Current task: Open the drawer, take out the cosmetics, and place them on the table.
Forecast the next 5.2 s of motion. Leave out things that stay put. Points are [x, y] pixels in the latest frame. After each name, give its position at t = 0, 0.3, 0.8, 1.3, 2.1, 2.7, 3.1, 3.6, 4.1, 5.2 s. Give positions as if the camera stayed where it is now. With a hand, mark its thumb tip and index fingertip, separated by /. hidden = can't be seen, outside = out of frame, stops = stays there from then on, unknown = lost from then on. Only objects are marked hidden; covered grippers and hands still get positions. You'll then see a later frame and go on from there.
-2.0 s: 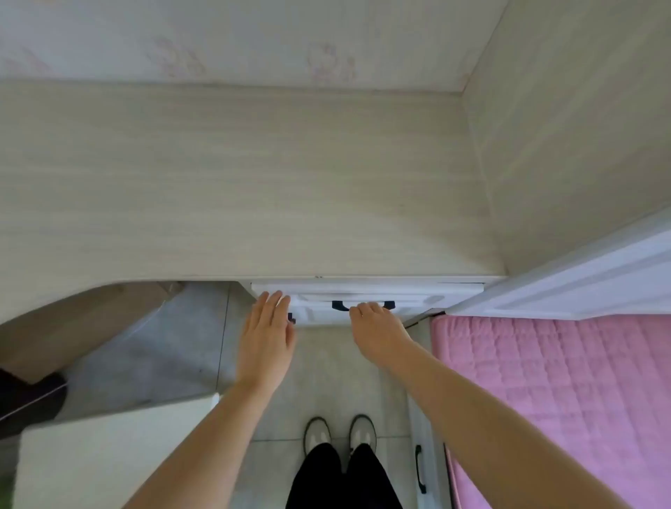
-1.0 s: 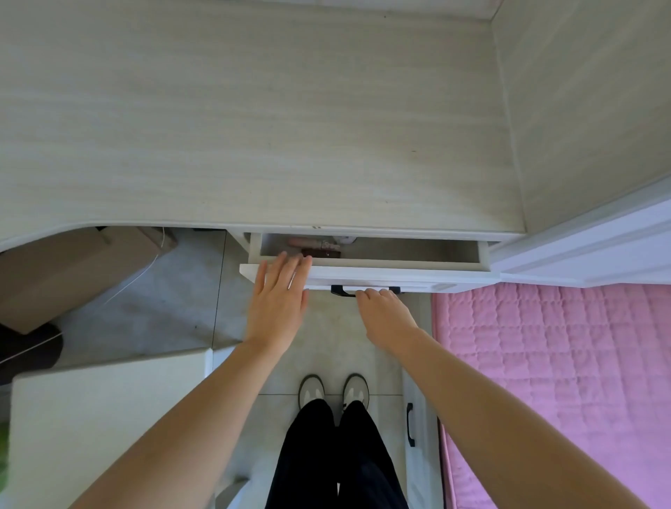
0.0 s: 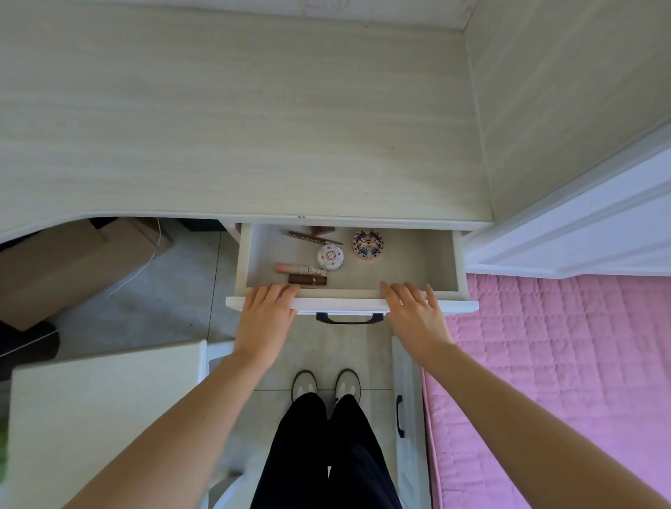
white drawer with black handle: [351, 275] [352, 284] [351, 302] [352, 307] [354, 313] stops
round silver compact with ring: hidden hidden [314, 245] [314, 245] [314, 245] [316, 245] [310, 259] [297, 282] [243, 253] [259, 147]
round pink compact with blue pattern: [367, 244] [367, 244] [367, 244] [367, 244] [374, 281] [369, 281] [368, 290] [361, 295] [323, 247] [304, 124]
left hand: [290, 314]/[291, 290] [287, 341]/[290, 314] [280, 391]/[287, 359] [296, 384]/[291, 356] [313, 271]/[311, 245] [325, 258]/[307, 238] [323, 273]/[301, 245] [319, 299]/[295, 261] [265, 272]/[235, 232] [277, 159]/[248, 129]
right hand: [400, 311]/[387, 279] [411, 333]/[388, 304] [403, 375]/[387, 345] [390, 380]/[387, 353] [363, 298]/[371, 278] [355, 310]/[369, 275] [362, 322]/[368, 283] [352, 323]/[361, 283] [321, 277]/[332, 233] [298, 151]/[303, 118]

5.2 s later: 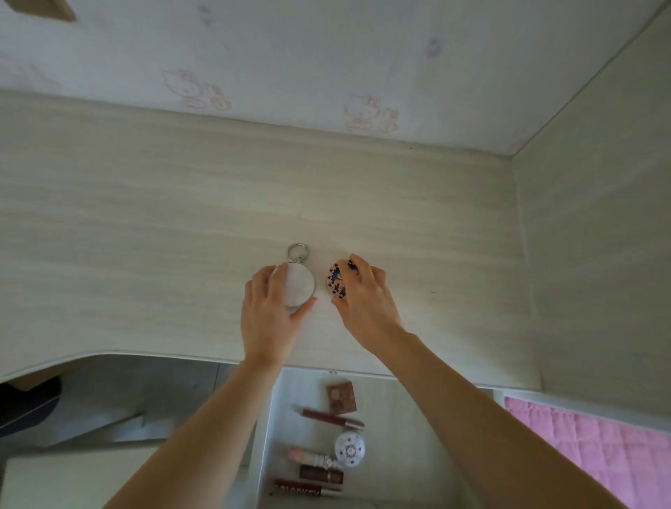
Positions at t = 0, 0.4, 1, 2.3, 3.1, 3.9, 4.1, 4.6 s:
round silver compact with ring: [294, 284] [294, 286] [294, 267] [292, 215] stops
round pink compact with blue pattern: [345, 279] [349, 290] [345, 275] [345, 220] stops
left hand: [312, 302]/[285, 268] [312, 300]/[283, 270] [295, 292]/[307, 259] [298, 249]/[303, 217] [320, 414]/[327, 390] [342, 401]/[334, 370] [344, 399]/[335, 375] [345, 409]/[337, 391]
right hand: [335, 297]/[343, 259] [338, 310]/[345, 270] [351, 299]/[337, 268] [339, 257]/[353, 216] [366, 426]/[372, 389] [352, 453]/[365, 435] [345, 447]/[365, 431] [336, 461]/[362, 434]

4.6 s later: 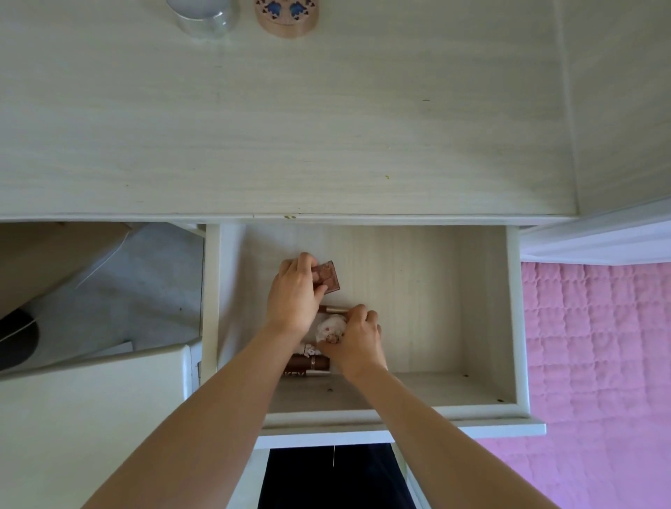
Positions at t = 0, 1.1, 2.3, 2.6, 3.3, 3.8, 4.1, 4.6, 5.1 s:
square brown eyeshadow palette: [323, 278] [244, 271] [218, 113] [229, 124] [220, 116] [218, 111] [214, 85] [211, 69] [210, 69]
small white floral jar: [333, 331] [343, 286] [294, 115] [294, 117] [288, 110] [295, 99] [296, 78] [296, 68] [295, 64]
left hand: [326, 287]/[314, 268] [243, 268]/[225, 245] [204, 92]/[196, 75] [211, 95]/[201, 87] [234, 140]/[224, 101] [243, 150]/[226, 101] [240, 121]/[220, 69] [234, 124]/[221, 72] [257, 271]/[269, 245]
right hand: [320, 342]/[349, 313] [318, 296]/[352, 260] [271, 93]/[295, 71] [280, 92]/[298, 75] [269, 117]/[276, 69] [277, 121]/[282, 63] [274, 93]/[282, 39] [300, 98]/[296, 37] [325, 271]/[323, 228]

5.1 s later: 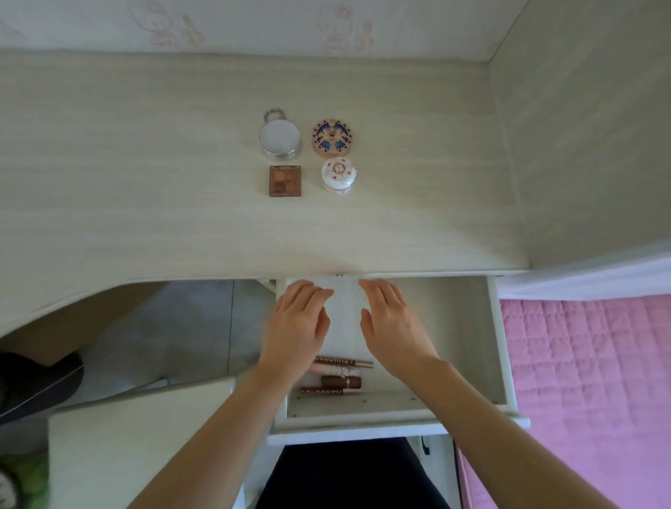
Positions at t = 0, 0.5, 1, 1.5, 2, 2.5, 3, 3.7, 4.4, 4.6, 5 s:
slim brown Colorkey pencil with gold cap: [343, 361] [343, 361] [345, 362] [358, 349] [371, 344] [349, 367] [379, 360] [376, 358] [391, 325] [393, 315] [398, 300]
pink lip gloss with ornate white cap: [330, 370] [330, 370] [330, 370] [337, 372] [332, 363] [331, 386] [331, 380] [339, 382] [323, 343] [319, 338] [341, 303]
thick brown lipstick tube: [341, 382] [341, 382] [341, 382] [341, 382] [341, 382] [349, 384] [374, 372] [377, 367] [382, 329] [383, 319] [385, 303]
slim red Colorkey pencil with silver cap: [328, 391] [328, 391] [328, 391] [328, 391] [328, 391] [328, 391] [337, 392] [343, 394] [337, 338] [331, 330] [354, 300]
left hand: [321, 312]/[328, 294] [338, 360]/[339, 355] [337, 363]/[339, 359] [326, 368]/[332, 360] [333, 369]/[330, 365] [324, 386]/[322, 391] [329, 383]/[324, 391] [342, 390]/[337, 391] [340, 326]/[343, 325] [334, 320]/[337, 315] [358, 288]/[360, 287]
right hand: [365, 311]/[363, 282] [367, 362]/[353, 345] [356, 366]/[350, 355] [379, 360]/[364, 341] [375, 351]/[373, 352] [350, 382]/[350, 371] [385, 372]/[383, 356] [381, 371]/[380, 355] [374, 339]/[380, 334] [376, 328]/[381, 319] [381, 305]/[388, 286]

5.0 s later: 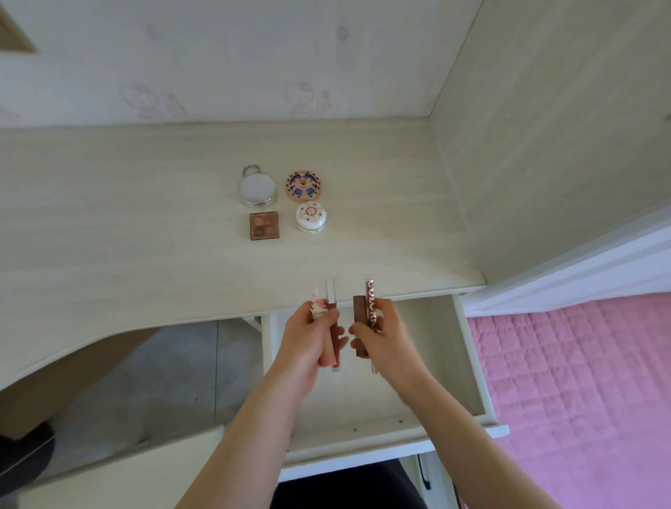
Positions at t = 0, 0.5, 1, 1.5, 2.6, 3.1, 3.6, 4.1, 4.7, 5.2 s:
white drawer with black handle: [372, 386] [372, 386] [372, 386] [372, 386] [372, 386] [372, 386] [372, 386] [373, 370] [369, 370] [368, 358]
slim brown Colorkey pencil with gold cap: [372, 320] [387, 255] [380, 218] [374, 211] stops
pink lip gloss with ornate white cap: [322, 329] [343, 259] [348, 215] [347, 209] stops
thick brown lipstick tube: [361, 323] [380, 250] [375, 211] [367, 205] stops
slim red Colorkey pencil with silver cap: [333, 324] [354, 253] [355, 219] [355, 212] [358, 204] stops
left hand: [336, 312]/[338, 311] [353, 242]/[352, 242] [358, 206]/[352, 207] [356, 200]/[348, 199] [358, 220]/[356, 204] [345, 288]/[346, 264] [339, 418]/[337, 389] [340, 462]/[337, 428] [306, 493]/[323, 449] [298, 466]/[319, 417]
right hand: [358, 326]/[362, 308] [380, 250]/[380, 239] [373, 212]/[375, 206] [374, 201]/[375, 196] [386, 212]/[382, 204] [395, 281]/[387, 262] [395, 406]/[391, 382] [429, 454]/[407, 419] [448, 455]/[409, 416] [458, 449]/[419, 407]

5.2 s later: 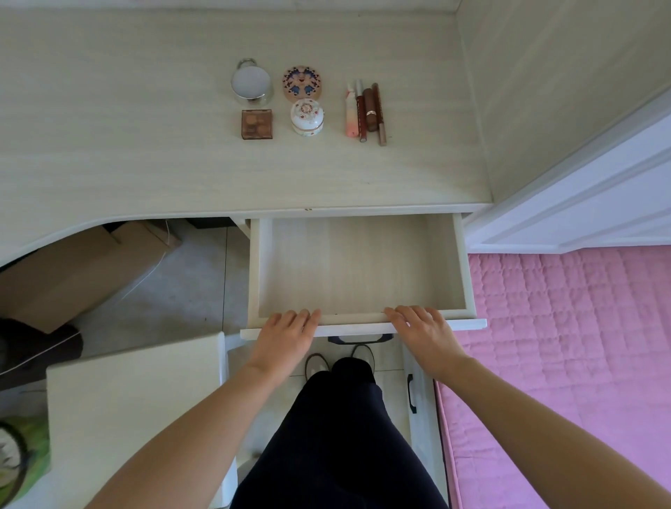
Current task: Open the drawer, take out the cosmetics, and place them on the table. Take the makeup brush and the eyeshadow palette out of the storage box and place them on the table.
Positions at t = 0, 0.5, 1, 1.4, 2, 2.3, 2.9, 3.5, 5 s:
white drawer with black handle: [361, 279] [358, 261] [356, 248] [356, 247] [356, 246] [355, 237] [356, 226] [358, 221] [376, 222]
left hand: [279, 359]/[303, 321] [294, 311]/[307, 283] [302, 272]/[307, 262] [302, 259]/[308, 272] [298, 251]/[299, 253] [297, 237]/[295, 241] [282, 225]/[285, 233] [283, 220]/[281, 230] [464, 310]/[488, 280]
right hand: [436, 359]/[403, 320] [425, 312]/[397, 277] [421, 283]/[395, 250] [406, 256]/[406, 266] [418, 251]/[415, 248] [414, 232]/[411, 234] [432, 227]/[424, 234] [433, 219]/[424, 228] [477, 352]/[509, 334]

